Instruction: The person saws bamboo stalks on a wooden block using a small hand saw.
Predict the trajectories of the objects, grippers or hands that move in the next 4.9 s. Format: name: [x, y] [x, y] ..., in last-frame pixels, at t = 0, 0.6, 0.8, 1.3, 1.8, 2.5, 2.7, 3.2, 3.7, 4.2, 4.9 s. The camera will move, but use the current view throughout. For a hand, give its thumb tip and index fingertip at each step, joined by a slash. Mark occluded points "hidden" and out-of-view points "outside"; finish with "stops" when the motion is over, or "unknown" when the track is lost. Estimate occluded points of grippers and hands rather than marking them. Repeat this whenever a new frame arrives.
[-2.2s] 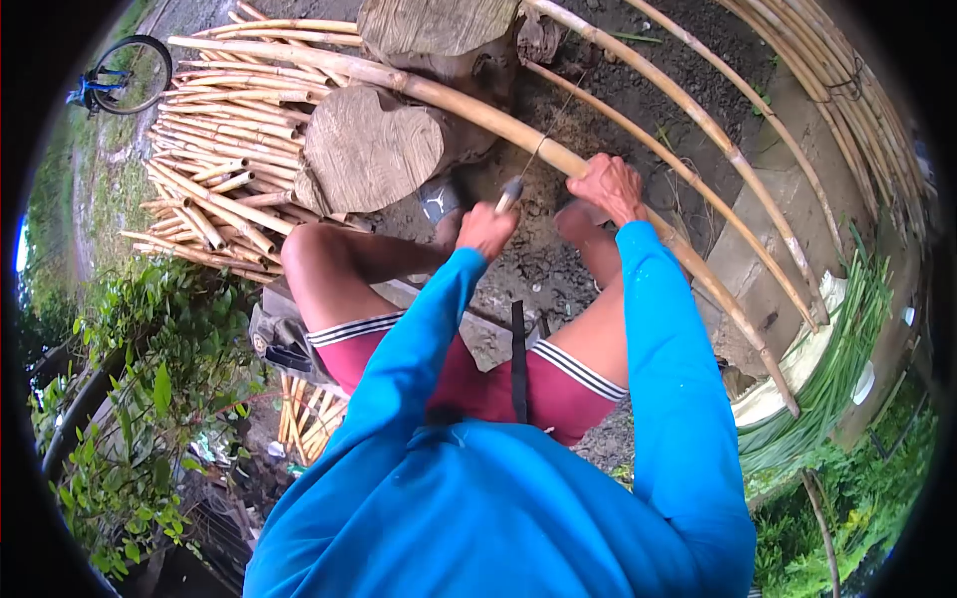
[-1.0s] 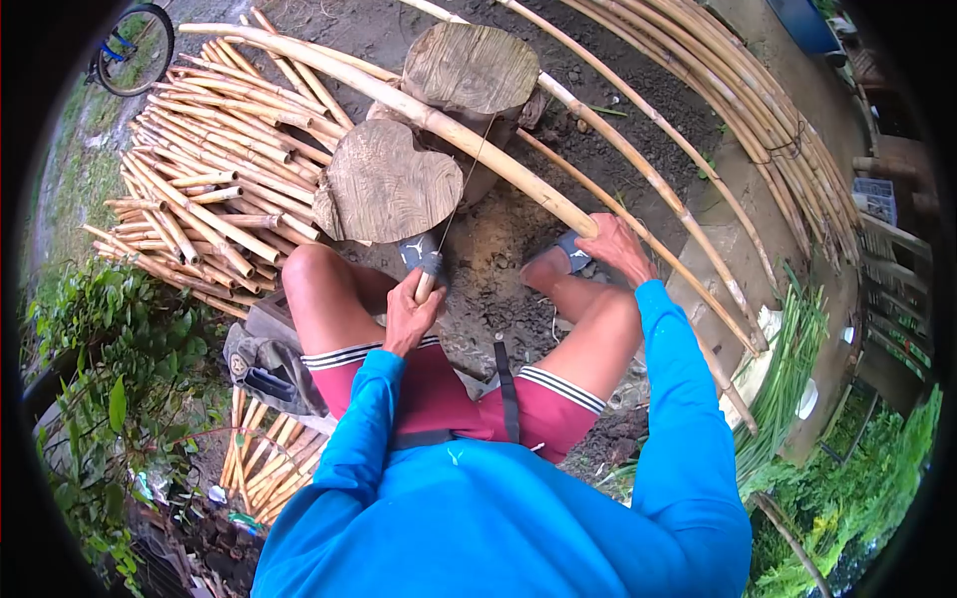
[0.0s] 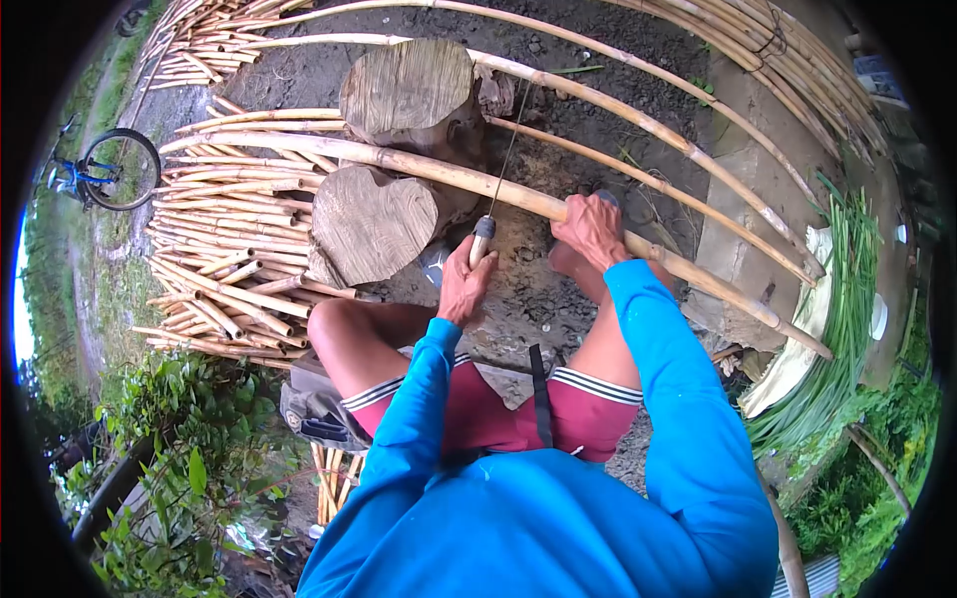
small hand saw: [496, 191] [503, 205] [503, 208] [492, 237] [494, 241] [510, 215] [497, 242] [507, 209] [505, 203] [491, 241] [491, 241]
long bamboo pole: [498, 188] [497, 186] [490, 183] [488, 181] [492, 184] [467, 176] [466, 176] [490, 186] [496, 185] stops
left hand: [496, 258]/[486, 257] [501, 258]/[492, 271] [501, 256]/[489, 270] [486, 294]/[480, 295] [491, 295]/[481, 276] [497, 267]/[488, 269] [480, 289]/[474, 290] [496, 268]/[485, 275] [504, 255]/[492, 267] [491, 274]/[477, 272] [495, 272]/[485, 276]

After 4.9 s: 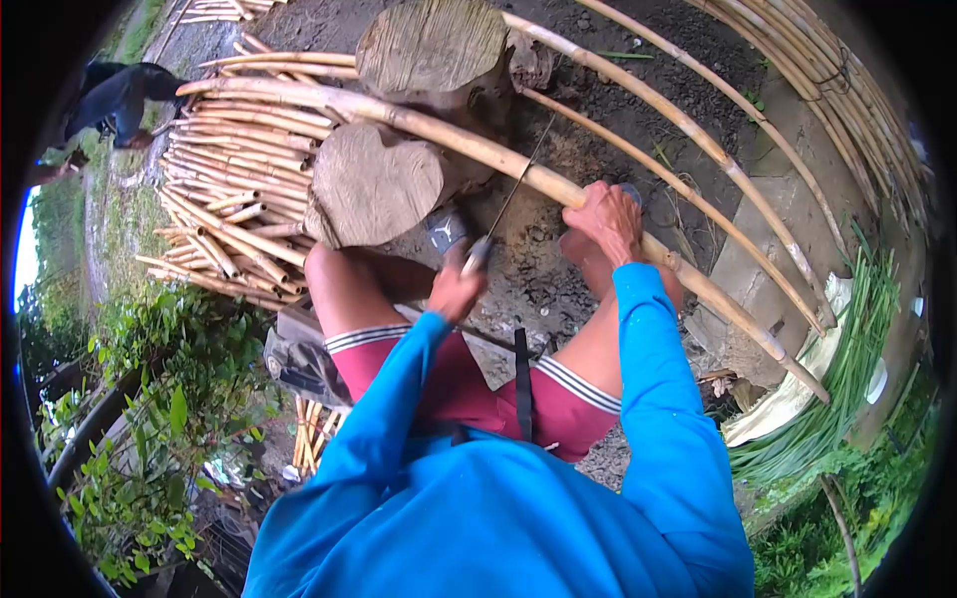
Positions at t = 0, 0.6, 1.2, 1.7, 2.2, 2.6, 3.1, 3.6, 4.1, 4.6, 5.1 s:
small hand saw: [498, 218] [487, 235] [483, 244] [526, 169] [487, 258] [523, 180] [499, 225] [535, 168] [501, 216] [497, 229] [518, 195]
left hand: [497, 252]/[486, 254] [485, 260]/[474, 253] [469, 271]/[459, 246] [498, 240]/[491, 243] [481, 286]/[478, 266] [510, 241]/[498, 245] [483, 278]/[476, 262] [514, 227]/[496, 237] [486, 277]/[475, 280] [479, 295]/[470, 298] [499, 260]/[491, 257]
right hand: [581, 207]/[595, 198] [582, 201]/[595, 192] [573, 212]/[588, 203] [574, 218]/[586, 207] [574, 218]/[587, 207] [575, 213]/[588, 203] [575, 214]/[591, 205] [576, 218]/[591, 208] [578, 215]/[593, 211] [575, 218]/[588, 214] [575, 225]/[587, 216]

